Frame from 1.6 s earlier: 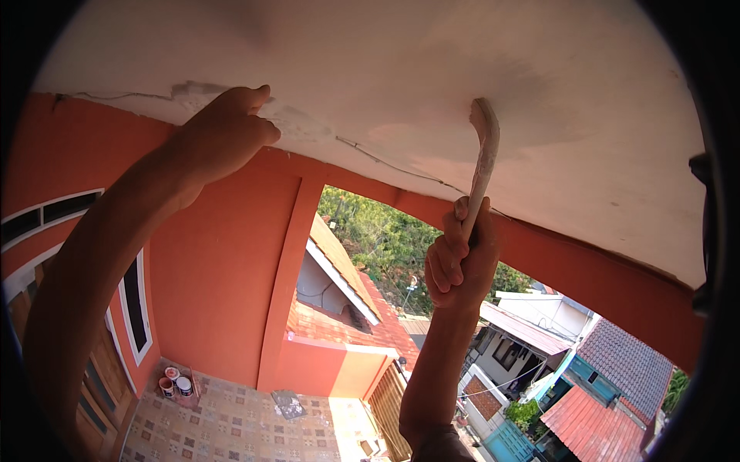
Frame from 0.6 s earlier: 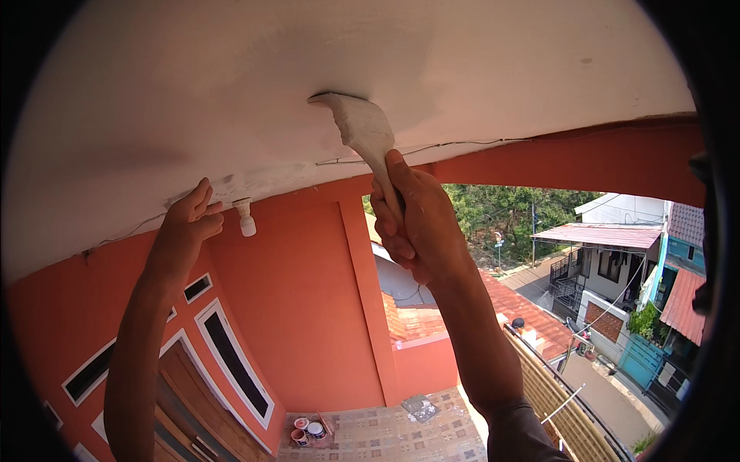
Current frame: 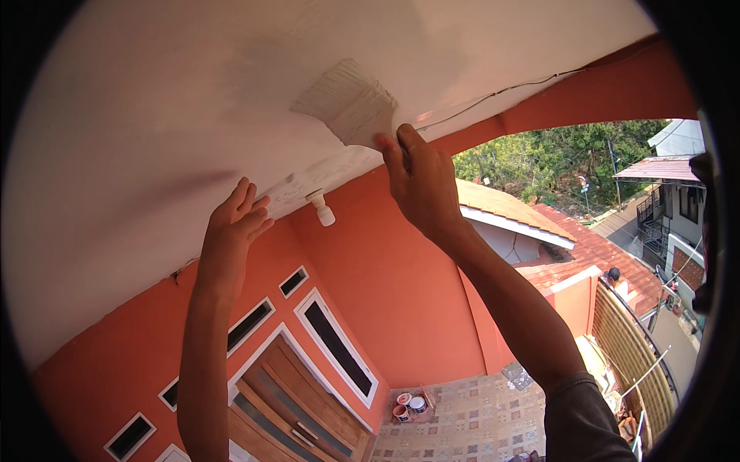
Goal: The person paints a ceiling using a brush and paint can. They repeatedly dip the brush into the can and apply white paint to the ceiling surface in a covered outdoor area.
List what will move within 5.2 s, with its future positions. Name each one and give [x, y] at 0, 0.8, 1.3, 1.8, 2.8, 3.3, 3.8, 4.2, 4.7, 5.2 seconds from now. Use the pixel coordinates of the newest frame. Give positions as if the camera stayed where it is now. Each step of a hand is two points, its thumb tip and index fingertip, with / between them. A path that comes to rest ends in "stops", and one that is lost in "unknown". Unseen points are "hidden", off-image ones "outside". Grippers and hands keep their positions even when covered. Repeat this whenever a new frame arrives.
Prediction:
wide paint-covered brush: [363, 115] [250, 179] [324, 151] [305, 168] [412, 224] [539, 413] [516, 416] [505, 427] [511, 422] [524, 416]
left hand: [259, 209]/[246, 185] [210, 240]/[205, 208] [216, 260]/[217, 233] [206, 267]/[210, 241] [226, 316]/[227, 290] [404, 451]/[409, 445] outside/[432, 461] outside outside outside
right hand: [384, 146]/[402, 161] [270, 209]/[299, 227] [336, 171]/[352, 178] [311, 186]/[325, 214] [421, 242]/[428, 260] [545, 424]/[541, 438] [523, 426]/[523, 439] [512, 437]/[513, 448] [517, 433]/[515, 441] [529, 427]/[530, 439]

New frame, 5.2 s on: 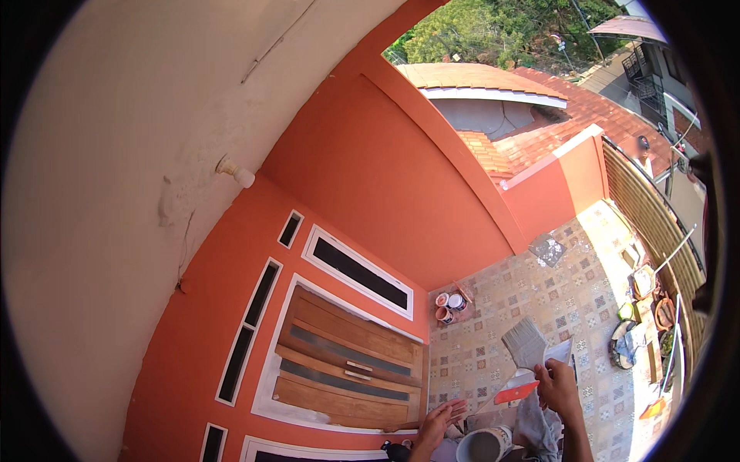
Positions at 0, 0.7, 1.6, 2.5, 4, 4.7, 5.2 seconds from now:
wide paint-covered brush: [531, 352] [495, 439] [489, 440] [488, 439] [478, 444] [499, 454] [506, 443]
left hand: [448, 406]/[458, 400] [465, 417]/[475, 408] [474, 428]/[484, 419] [476, 430]/[485, 420] stops
right hand: [538, 366]/[540, 382] [517, 444]/[529, 423] [497, 434]/[497, 431] [496, 436]/[498, 434] [497, 448]/[488, 439] [524, 454]/[512, 448] [524, 438]/[531, 436]

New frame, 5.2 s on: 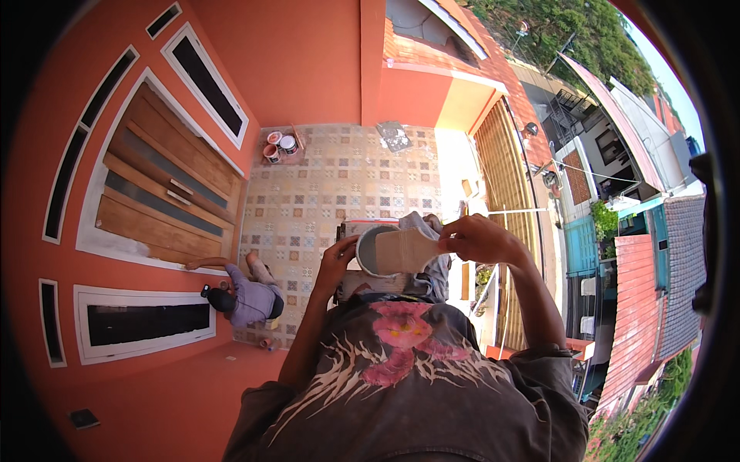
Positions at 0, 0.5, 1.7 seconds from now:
wide paint-covered brush: [416, 249] [452, 227] outside
left hand: [354, 248]/[359, 237] [352, 248]/[357, 240] [360, 212]/[359, 210]
right hand: [442, 243]/[443, 246] [479, 226]/[482, 232] outside

